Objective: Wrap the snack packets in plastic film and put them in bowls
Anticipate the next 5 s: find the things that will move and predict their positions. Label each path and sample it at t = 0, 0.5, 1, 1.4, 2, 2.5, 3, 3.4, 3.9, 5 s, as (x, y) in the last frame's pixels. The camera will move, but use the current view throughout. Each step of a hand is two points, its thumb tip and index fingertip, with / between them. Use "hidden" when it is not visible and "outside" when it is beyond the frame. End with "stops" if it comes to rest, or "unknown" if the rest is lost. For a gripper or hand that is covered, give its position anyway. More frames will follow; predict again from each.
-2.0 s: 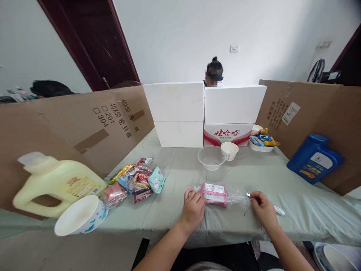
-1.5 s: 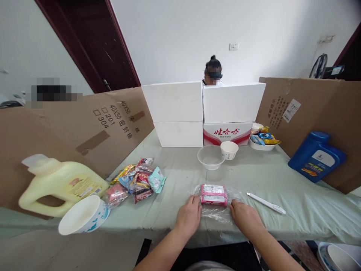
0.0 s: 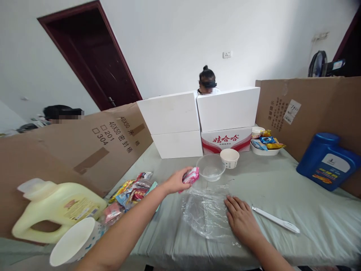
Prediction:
pink snack packets: (191, 175) (211, 169) (209, 167) stops
clear plastic film sheet: (208, 214) (205, 218) (211, 225) (211, 225) (213, 222) (211, 212) stops
left hand: (189, 185)/(194, 169) (209, 170)/(215, 162) (209, 222)/(209, 200) (210, 213)/(209, 193) outside/(196, 254) (182, 209)/(184, 204) (190, 201)/(193, 197) (214, 227)/(212, 202) (181, 239)/(186, 220) (186, 203)/(186, 204)
right hand: (229, 212)/(224, 200) (228, 212)/(224, 200) (233, 220)/(229, 207) (211, 206)/(213, 190) (254, 263)/(239, 239) (242, 214)/(240, 215) (234, 204)/(234, 193) (223, 204)/(220, 195) (237, 242)/(231, 216) (239, 205)/(240, 207)

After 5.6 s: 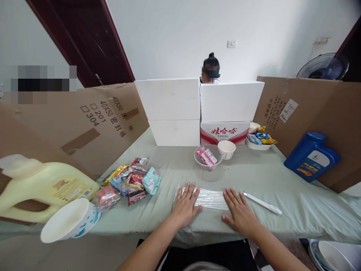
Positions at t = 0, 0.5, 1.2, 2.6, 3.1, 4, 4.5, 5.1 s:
clear plastic film sheet: (210, 199) (225, 219) (219, 201) (221, 208) (217, 198) (216, 198) (229, 146) hidden
small white paper bowl: (226, 150) (226, 150) (226, 150) (226, 150) (226, 150) (226, 150) (226, 150) (233, 156)
left hand: (201, 206)/(199, 189) (217, 223)/(222, 214) (207, 225)/(220, 217) (217, 205)/(222, 198) (211, 199)/(220, 189) (212, 201)/(216, 195) (209, 200)/(214, 195) (210, 199)/(214, 196)
right hand: (221, 216)/(222, 194) (249, 254)/(240, 254) (220, 188)/(219, 186) (225, 227)/(221, 230) (221, 193)/(220, 195) (222, 208)/(216, 203) (233, 148)/(230, 149) unknown

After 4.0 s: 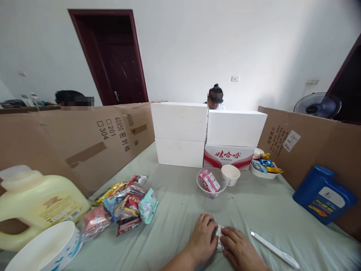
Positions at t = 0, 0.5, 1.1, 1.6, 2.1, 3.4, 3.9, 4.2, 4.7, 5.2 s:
clear plastic film sheet: (219, 236) (234, 172) hidden hidden hidden hidden hidden hidden hidden hidden
blue and green snack packets: (148, 206) (148, 206) (148, 206) (148, 206) hidden (205, 231) (202, 237) (211, 233) (214, 237) (210, 236)
clear plastic film sheet: (148, 206) (148, 206) (148, 206) (148, 206) hidden (205, 231) (201, 234) (216, 227) (214, 231) (201, 235)
white utility knife: (275, 250) (275, 250) (275, 250) (275, 250) (264, 244) (232, 236) (261, 248) stops
small white paper bowl: (230, 175) (230, 175) (237, 183) (245, 195) stops
left hand: (215, 240)/(219, 232) (212, 238)/(217, 232) (213, 237)/(218, 233) (215, 237)/(218, 231) (157, 200)/(158, 194) (197, 242)/(196, 217) (195, 237)/(199, 239) (179, 225)/(179, 224) (206, 224)/(206, 219) (178, 235)/(180, 231)
right hand: (227, 251)/(219, 243) (238, 175)/(235, 176) unknown

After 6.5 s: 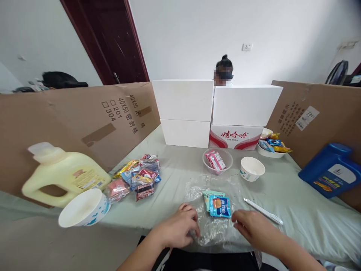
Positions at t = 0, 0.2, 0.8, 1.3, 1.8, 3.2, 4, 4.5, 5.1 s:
blue and green snack packets: (218, 205) (215, 204) (223, 184) (217, 166) (218, 164) (222, 166) stops
clear plastic film sheet: (215, 212) (217, 218) (217, 213) (218, 209) (218, 209) (208, 216) (208, 214) (209, 217) (212, 222)
left hand: (197, 236)/(201, 236) (204, 211)/(207, 211) (209, 204)/(210, 197) (208, 209)/(211, 202) (209, 209)/(211, 202) (204, 220)/(204, 199) (202, 195)/(201, 183) (180, 265)/(189, 241) (174, 244)/(186, 233)
right hand: (237, 223)/(232, 225) (221, 210)/(213, 195) (226, 184)/(221, 178) (220, 165)/(216, 165) (207, 157)/(207, 153) (234, 210)/(232, 210) (213, 213)/(222, 190) (237, 259)/(225, 241) (247, 233)/(243, 235)

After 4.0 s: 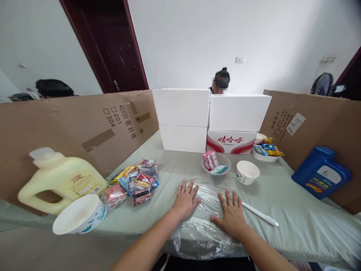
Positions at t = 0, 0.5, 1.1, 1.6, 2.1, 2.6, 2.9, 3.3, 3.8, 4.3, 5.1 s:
clear plastic film sheet: (206, 218) (207, 220) (209, 225) (208, 217) (209, 219) (209, 217) (210, 220) (212, 218) (201, 220) (213, 212) (211, 210)
left hand: (199, 198)/(199, 187) (178, 269)/(187, 244) (172, 248)/(183, 237) (176, 206)/(178, 211) (176, 212)/(179, 208) (178, 214)/(184, 207) (185, 212)/(191, 207) (219, 234)/(216, 207) (177, 207)/(176, 196) (191, 196)/(193, 197) (184, 210)/(188, 211)
right hand: (210, 217)/(220, 193) (235, 261)/(222, 244) (243, 233)/(240, 237) (239, 216)/(238, 211) (239, 215)/(237, 207) (238, 215)/(235, 205) (240, 218)/(233, 206) (238, 211)/(236, 200) (225, 216)/(224, 203) (238, 196)/(235, 197) (239, 221)/(235, 216)

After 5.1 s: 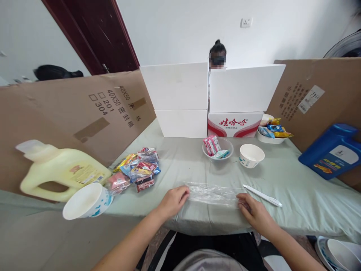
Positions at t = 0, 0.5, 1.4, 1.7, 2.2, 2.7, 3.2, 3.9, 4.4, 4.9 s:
clear plastic film sheet: (213, 194) (216, 195) (223, 203) (227, 218) (220, 199) (221, 196) (220, 196) (223, 199) (219, 197) (218, 194)
left hand: (186, 195)/(190, 196) (191, 185)/(190, 181) (216, 195)/(213, 183) (224, 213)/(227, 193) (212, 198)/(218, 184) (223, 210)/(222, 202) (223, 213)/(218, 195) (216, 199)/(219, 194) (214, 196)/(216, 186) (217, 201)/(222, 200)
right hand: (242, 205)/(237, 200) (244, 199)/(241, 189) (249, 230)/(238, 223) (244, 254)/(233, 253) (219, 185)/(217, 185) (222, 177)/(220, 175) (218, 202)/(219, 181) (229, 200)/(226, 197) (223, 190)/(222, 190) (221, 190)/(223, 192)

